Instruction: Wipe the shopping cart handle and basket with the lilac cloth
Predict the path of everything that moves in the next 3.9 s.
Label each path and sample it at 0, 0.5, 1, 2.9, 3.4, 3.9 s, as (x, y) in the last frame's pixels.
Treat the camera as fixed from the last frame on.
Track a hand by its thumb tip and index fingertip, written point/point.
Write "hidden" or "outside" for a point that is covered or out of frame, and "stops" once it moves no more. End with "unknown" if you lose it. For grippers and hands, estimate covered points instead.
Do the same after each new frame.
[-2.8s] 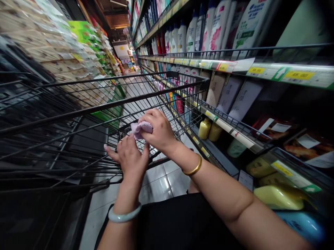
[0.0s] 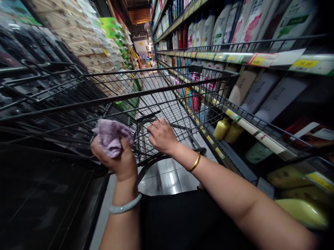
lilac cloth: (112, 136) (118, 136) (146, 135) (145, 137) (139, 138) (148, 137)
left hand: (125, 139)/(103, 133) (128, 138)/(109, 131) (150, 137)/(142, 131) (149, 137)/(140, 132) (145, 136)/(136, 133) (151, 137)/(143, 131)

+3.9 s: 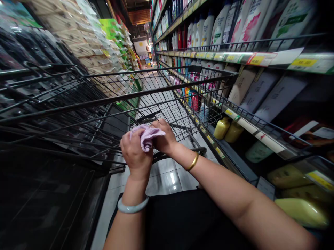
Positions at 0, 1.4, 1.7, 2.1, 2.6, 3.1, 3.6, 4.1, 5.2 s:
lilac cloth: (147, 137) (131, 139) (106, 140) (112, 139) (128, 138) (124, 139) (119, 140) (112, 141) hidden
left hand: (150, 136)/(143, 131) (138, 136)/(128, 133) (115, 136)/(97, 131) (125, 136)/(109, 132) (138, 136)/(127, 132) unknown

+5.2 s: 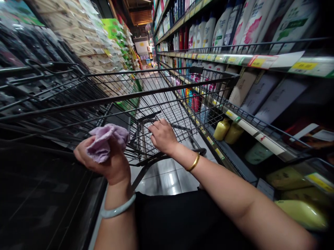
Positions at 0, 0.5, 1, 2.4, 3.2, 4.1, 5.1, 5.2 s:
lilac cloth: hidden hidden hidden (130, 139) (137, 138) (146, 139) (125, 139) (140, 138)

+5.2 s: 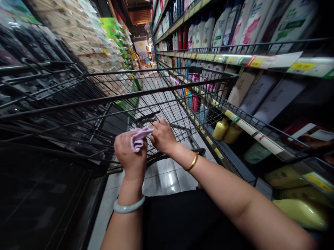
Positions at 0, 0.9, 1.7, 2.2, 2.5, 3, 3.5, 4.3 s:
lilac cloth: (139, 138) (108, 141) (133, 139) (140, 138) (123, 138) (116, 140) (116, 140) (146, 138)
left hand: (143, 137)/(136, 135) (119, 138)/(108, 137) (138, 137)/(131, 136) (143, 138)/(137, 136) (131, 137)/(122, 136) (128, 137)/(118, 136) (126, 137)/(117, 135) (149, 137)/(143, 134)

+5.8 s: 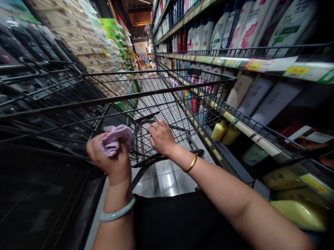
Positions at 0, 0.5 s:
lilac cloth: (116, 140) (132, 138)
left hand: (124, 138)/(115, 136) (138, 139)/(133, 135)

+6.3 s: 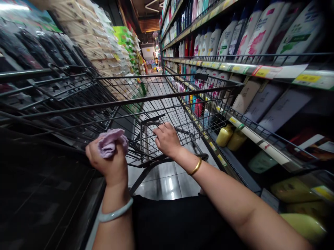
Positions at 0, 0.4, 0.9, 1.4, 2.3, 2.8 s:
lilac cloth: hidden (84, 139) (80, 138) (61, 133) outside outside
right hand: (156, 137)/(154, 134) (157, 137)/(154, 135) (159, 140)/(155, 136) (66, 103)/(87, 108) (69, 109)/(102, 115) (75, 110)/(104, 117)

